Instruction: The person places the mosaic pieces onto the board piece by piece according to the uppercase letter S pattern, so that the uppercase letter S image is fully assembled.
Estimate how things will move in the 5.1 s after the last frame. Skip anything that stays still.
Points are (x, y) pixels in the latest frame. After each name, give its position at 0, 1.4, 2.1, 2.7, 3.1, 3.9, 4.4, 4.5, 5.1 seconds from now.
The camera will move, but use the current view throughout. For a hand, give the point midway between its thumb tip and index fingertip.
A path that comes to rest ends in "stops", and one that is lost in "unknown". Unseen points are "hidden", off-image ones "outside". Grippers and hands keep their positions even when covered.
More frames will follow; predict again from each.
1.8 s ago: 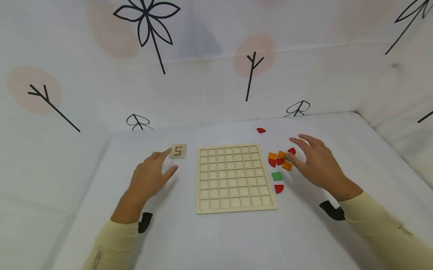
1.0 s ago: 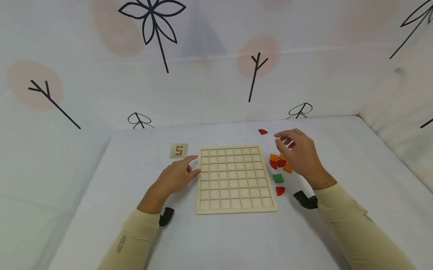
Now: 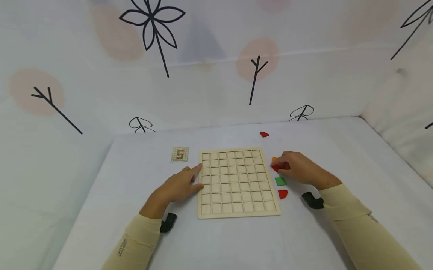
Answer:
red quarter-circle tile: (275, 168) (273, 170) (273, 169) (273, 168) (273, 169) (267, 158) (259, 145) (256, 142) (246, 139)
right hand: (282, 170) (280, 172) (281, 172) (281, 171) (281, 171) (271, 162) (262, 148) (259, 145) (250, 140)

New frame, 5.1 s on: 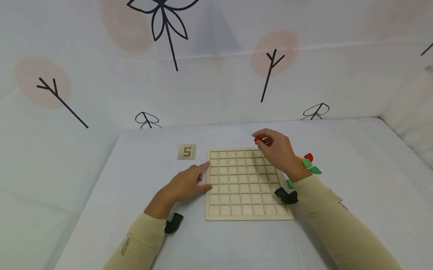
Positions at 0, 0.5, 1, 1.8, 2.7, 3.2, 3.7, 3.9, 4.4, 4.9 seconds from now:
red quarter-circle tile: (258, 139) (256, 146) (253, 153) (250, 158) stops
right hand: (262, 139) (260, 145) (258, 153) (256, 158) (255, 160) stops

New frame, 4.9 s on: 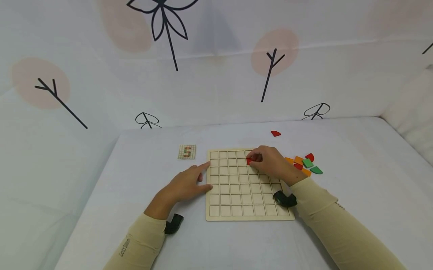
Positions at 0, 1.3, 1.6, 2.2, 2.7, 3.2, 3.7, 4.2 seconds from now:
orange square tile: (289, 160) (289, 160) (289, 160) (289, 160) (288, 161) (288, 161) (288, 161) (280, 155)
right hand: (255, 162) (255, 162) (257, 159) (289, 157) (292, 163) (293, 163) (292, 163) (284, 158)

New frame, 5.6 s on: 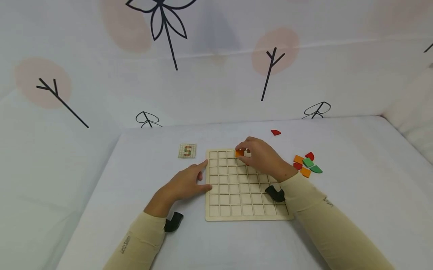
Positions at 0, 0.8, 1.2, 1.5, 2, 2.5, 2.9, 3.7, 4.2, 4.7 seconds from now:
right hand: (244, 156) (245, 163) (245, 164) (245, 163) (246, 163) (246, 162) (246, 163) (246, 162) (271, 143) (280, 136)

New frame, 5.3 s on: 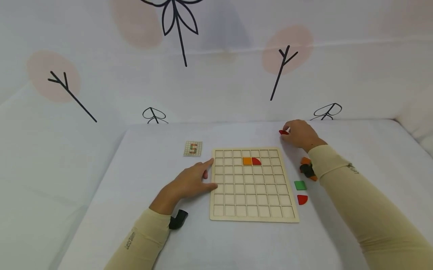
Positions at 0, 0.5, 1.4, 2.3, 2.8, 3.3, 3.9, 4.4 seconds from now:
red quarter-circle tile: (283, 132) (283, 132) (282, 134) (261, 139) (248, 143) (238, 146) (237, 155) (238, 161)
right hand: (290, 134) (291, 135) (290, 137) (268, 142) (255, 146) (244, 148) (244, 156) (243, 163)

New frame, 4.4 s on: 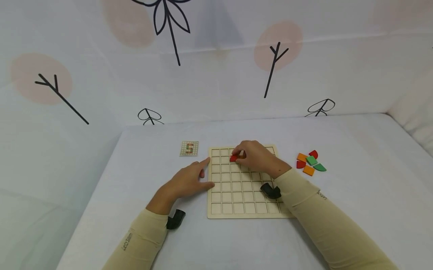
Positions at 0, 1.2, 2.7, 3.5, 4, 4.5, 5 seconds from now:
green square tile: (297, 181) (297, 181) (297, 181) (296, 181) (296, 180) (291, 174) (275, 168)
right hand: (239, 160) (249, 156) (303, 182) (301, 184) (301, 183) (295, 178) (279, 171)

